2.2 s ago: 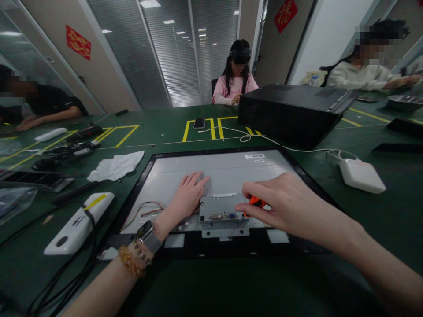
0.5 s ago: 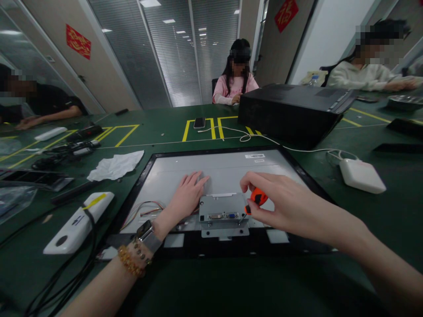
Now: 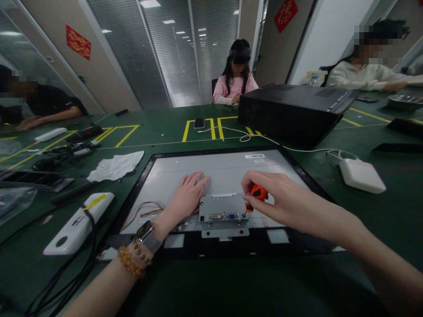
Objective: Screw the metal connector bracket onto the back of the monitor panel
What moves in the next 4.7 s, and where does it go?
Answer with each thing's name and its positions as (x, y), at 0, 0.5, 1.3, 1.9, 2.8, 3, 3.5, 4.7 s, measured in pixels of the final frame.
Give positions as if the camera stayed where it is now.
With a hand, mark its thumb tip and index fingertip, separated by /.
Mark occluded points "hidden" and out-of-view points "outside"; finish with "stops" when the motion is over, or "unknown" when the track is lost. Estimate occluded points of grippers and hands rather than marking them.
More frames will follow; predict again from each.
orange and black screwdriver: (252, 201) (253, 202) (226, 209) (224, 212) (224, 212) (225, 212) (224, 212) (223, 217)
right hand: (247, 199)/(247, 199) (248, 199)/(246, 198) (229, 209)/(229, 211) (225, 211)/(227, 209) (230, 216)/(222, 205) (223, 212)/(229, 202) (227, 219)/(223, 201) (227, 234)/(218, 209)

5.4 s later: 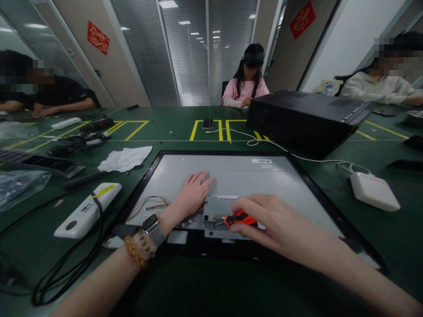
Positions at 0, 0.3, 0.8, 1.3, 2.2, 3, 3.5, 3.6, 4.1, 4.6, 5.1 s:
orange and black screwdriver: (231, 220) (231, 218) (234, 218) (235, 219) (240, 226) (263, 187) (278, 203) stops
left hand: (206, 188)/(213, 179) (204, 188)/(213, 179) (205, 187)/(213, 178) (205, 187)/(213, 179) (205, 188)/(213, 178) (206, 187)/(213, 178) (206, 187)/(213, 179) (206, 187)/(214, 179) (207, 186)/(212, 179) (211, 212)/(212, 195) (206, 227)/(210, 203)
right hand: (233, 229)/(233, 222) (243, 226)/(232, 217) (240, 221)/(235, 216) (239, 219)/(236, 218) (261, 236)/(245, 233) (273, 192)/(276, 194) (280, 207)/(292, 214) (278, 203)/(290, 213) (261, 201)/(260, 190) (248, 228)/(240, 194) (248, 225)/(243, 197)

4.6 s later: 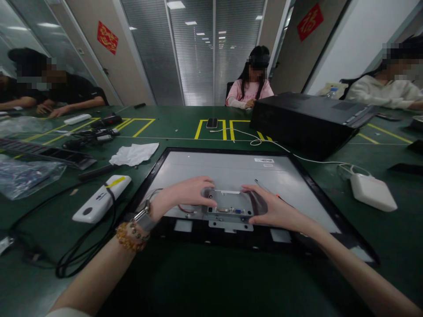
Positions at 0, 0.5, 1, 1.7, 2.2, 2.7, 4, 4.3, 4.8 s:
metal connector bracket: (231, 210) (231, 208) (229, 194) (229, 190) (229, 190) (229, 190) (230, 197) (232, 209) (230, 209)
left hand: (215, 204)/(216, 189) (210, 217)/(214, 196) (210, 201)/(217, 180) (214, 195)/(219, 174) (213, 196)/(218, 174) (213, 196)/(219, 174) (213, 205)/(218, 183) (213, 216)/(220, 190) (212, 216)/(218, 193)
right hand: (249, 219)/(242, 189) (249, 217)/(245, 192) (247, 200)/(244, 180) (246, 196)/(239, 181) (246, 195)/(239, 181) (245, 196)/(239, 182) (247, 204)/(242, 184) (255, 216)/(247, 195) (252, 216)/(244, 195)

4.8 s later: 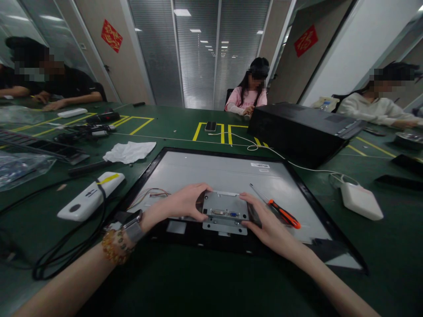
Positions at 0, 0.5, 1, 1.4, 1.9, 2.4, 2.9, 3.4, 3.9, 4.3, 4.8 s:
left hand: (207, 219)/(214, 195) (207, 221)/(217, 195) (213, 220)/(219, 227) (210, 221)/(211, 223) (207, 217)/(210, 218) (210, 222)/(209, 225) (212, 219)/(212, 223) (213, 222)/(208, 227) (212, 224)/(208, 228) (214, 224)/(209, 229) (215, 221)/(210, 225)
right hand: (246, 220)/(240, 198) (248, 216)/(242, 202) (257, 213)/(248, 207) stops

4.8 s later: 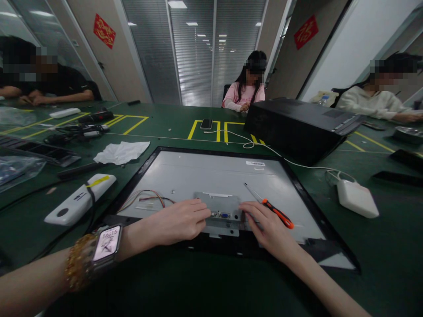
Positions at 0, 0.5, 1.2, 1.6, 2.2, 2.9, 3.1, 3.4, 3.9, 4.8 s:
orange and black screwdriver: (268, 204) (268, 204) (268, 204) (268, 204) (244, 208) (190, 197) (192, 199) (194, 199) (192, 199) (198, 197)
left hand: (206, 224)/(200, 227) (228, 226)/(223, 228) (227, 227)/(225, 229) (223, 216)/(223, 219) (242, 239)/(249, 233) (200, 173)/(192, 189) (202, 174)/(195, 189) (206, 177)/(197, 191) (204, 175)/(195, 190) (214, 197)/(196, 201)
right hand: (248, 215)/(238, 209) (249, 216)/(236, 208) (258, 206)/(248, 201) (266, 202)/(266, 207) (246, 212)/(239, 221) (245, 195)/(241, 186) (245, 195)/(241, 185) (246, 195)/(241, 185) (245, 195)/(241, 185) (243, 182)/(245, 185)

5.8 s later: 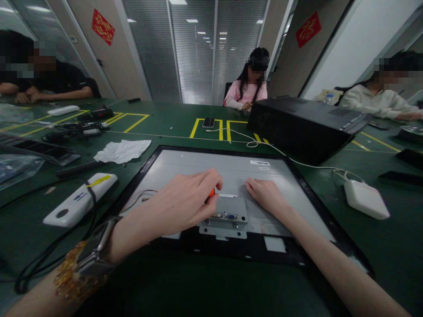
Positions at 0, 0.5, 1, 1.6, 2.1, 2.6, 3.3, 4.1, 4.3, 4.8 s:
orange and black screwdriver: (211, 197) (206, 203) (207, 204) (207, 203) (207, 195) (208, 197) (209, 198) (203, 204) (201, 203) (205, 204)
left hand: (213, 193)/(216, 193) (217, 185)/(205, 193) (209, 185)/(210, 190) (218, 186)/(205, 192) (216, 190)/(215, 194) (209, 196)/(222, 195) (207, 195)/(212, 198) (213, 191)/(205, 193) (206, 195)/(199, 199) (224, 201)/(203, 199)
right hand: (248, 185)/(249, 190) (259, 169)/(262, 181) (243, 187)/(236, 178) (244, 193)/(236, 181) stops

